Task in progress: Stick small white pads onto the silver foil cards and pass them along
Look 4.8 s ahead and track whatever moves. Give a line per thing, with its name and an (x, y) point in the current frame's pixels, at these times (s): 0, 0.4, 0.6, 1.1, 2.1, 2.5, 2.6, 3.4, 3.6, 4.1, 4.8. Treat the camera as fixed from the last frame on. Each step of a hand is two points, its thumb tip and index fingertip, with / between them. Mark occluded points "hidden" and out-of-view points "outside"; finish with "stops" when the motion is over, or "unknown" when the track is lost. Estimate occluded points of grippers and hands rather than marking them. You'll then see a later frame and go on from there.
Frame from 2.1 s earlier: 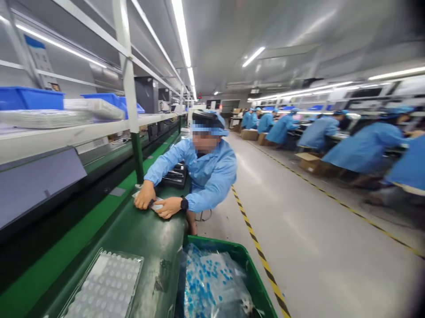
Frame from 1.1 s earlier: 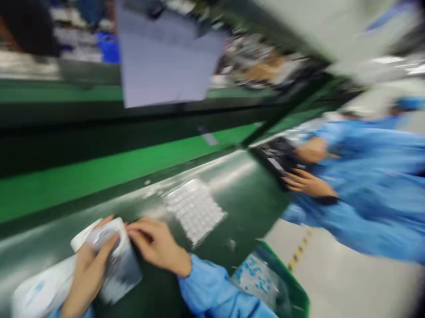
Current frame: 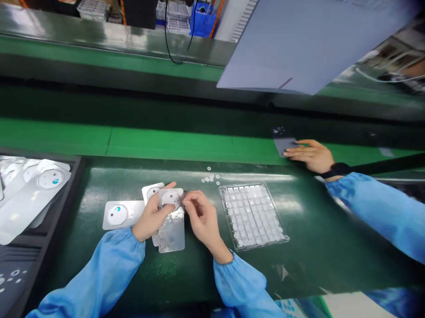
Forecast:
silver foil card: (171, 221) (171, 219) (170, 218) (172, 219) (182, 227) (183, 234) (183, 231) (183, 226) (183, 229) (180, 231) (183, 154)
silver foil card: (152, 194) (152, 194) (152, 194) (152, 194) (152, 194) (152, 194) (152, 194) (152, 194) (152, 194) (152, 194) (162, 227)
small white pad: hidden hidden hidden hidden (205, 239) (199, 229) (197, 229) (194, 212) (193, 213) hidden hidden
left hand: (177, 205)/(176, 185) (180, 203)/(175, 182) (181, 201)/(174, 180) (182, 204)/(175, 181) (193, 220)/(199, 216) (201, 232)/(203, 228) (202, 233)/(200, 227) (195, 221)/(173, 183) (193, 219)/(176, 187) (191, 213)/(184, 211) (160, 212)/(153, 196)
right hand: (186, 199)/(183, 203) (310, 274)/(312, 272) (334, 313)/(332, 310) (206, 209)/(199, 202) (204, 238)/(204, 247) (199, 229)/(199, 238) (200, 229)/(198, 237) (196, 213)/(196, 220) (192, 212)/(199, 222) (191, 221)/(191, 217) (176, 186)/(177, 183)

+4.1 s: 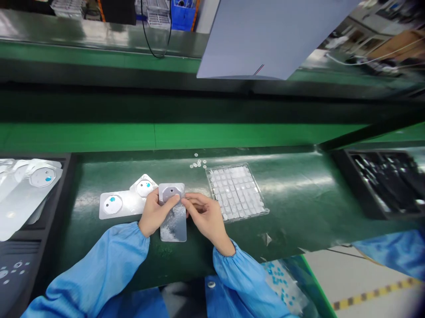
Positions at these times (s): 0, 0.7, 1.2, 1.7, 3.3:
silver foil card: (173, 213) (170, 143) stops
silver foil card: (145, 188) (156, 211) (160, 218) (163, 218) (167, 222)
left hand: (181, 195)/(176, 196) (154, 199)/(145, 185) (170, 198)/(166, 187) (167, 200)/(171, 190) (171, 205)/(175, 193)
right hand: (181, 201)/(182, 200) (165, 172)/(167, 170) (181, 204)/(174, 201) (174, 203)/(163, 198) (180, 208)/(170, 204)

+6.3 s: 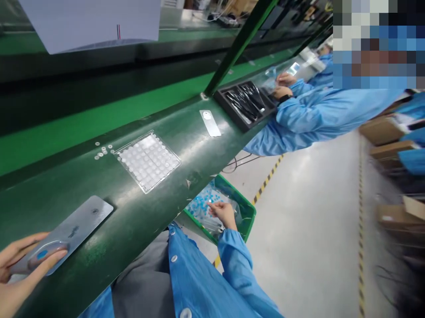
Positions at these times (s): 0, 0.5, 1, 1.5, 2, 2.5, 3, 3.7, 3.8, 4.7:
silver foil card: hidden hidden (108, 218) (92, 236) (90, 236) (92, 237) (90, 236) stops
right hand: (206, 200)/(211, 209) (211, 201)/(210, 202) (204, 200)/(207, 205) (98, 218)/(83, 219) (102, 216)/(81, 217) (100, 216)/(89, 220) (189, 199)/(192, 198) (107, 170)/(104, 172) (99, 165)/(100, 168) (126, 236)/(132, 244)

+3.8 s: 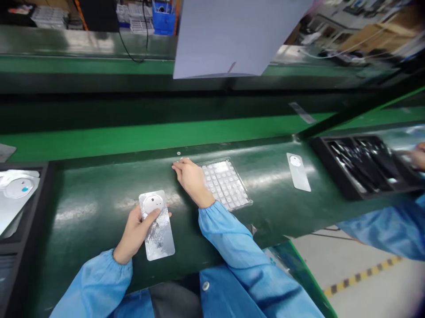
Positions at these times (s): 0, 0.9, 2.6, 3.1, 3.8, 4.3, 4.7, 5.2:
silver foil card: (157, 225) (150, 224) hidden (171, 228) (138, 226) (136, 230) (141, 234) (115, 240)
small white pad: hidden hidden (165, 223) (170, 217) (167, 214) (161, 214) (164, 215) hidden
left hand: (163, 207)/(162, 201) (159, 213)/(141, 186) unknown
right hand: (174, 166)/(171, 168) (186, 245)/(187, 257) (168, 223)/(170, 228) (170, 220)/(171, 224) (167, 215)/(170, 220) (162, 215)/(163, 220) (160, 216)/(170, 223) (153, 222)/(156, 217)

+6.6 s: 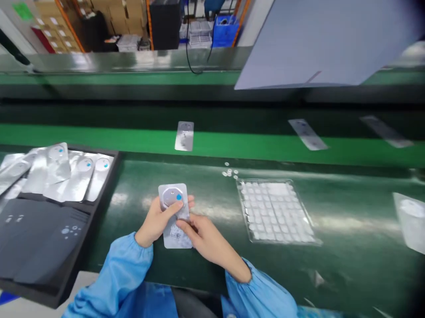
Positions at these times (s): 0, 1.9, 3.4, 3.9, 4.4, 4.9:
silver foil card: (175, 216) (206, 211) (423, 249) stops
silver foil card: (307, 134) (307, 134) (307, 134) (296, 102) (274, 183) (227, 208)
left hand: (184, 202)/(185, 198) (222, 195)/(216, 190) (227, 128)/(222, 117) (246, 105)/(236, 94) (222, 157)/(212, 153) (205, 187)/(200, 179)
right hand: (178, 221)/(185, 236) outside unknown

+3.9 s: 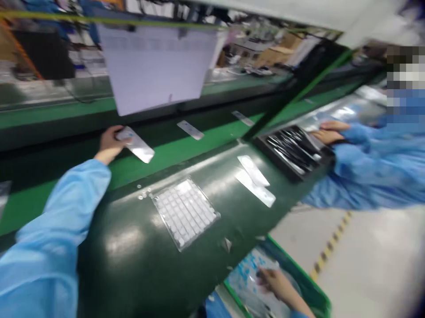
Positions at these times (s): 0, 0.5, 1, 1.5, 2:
silver foil card: (135, 144) (129, 233) (120, 265) (115, 282) (120, 279)
left hand: (133, 136)/(123, 127) (115, 199)/(109, 195) (112, 237)/(106, 229) (125, 254)/(122, 232) (127, 254)/(130, 238)

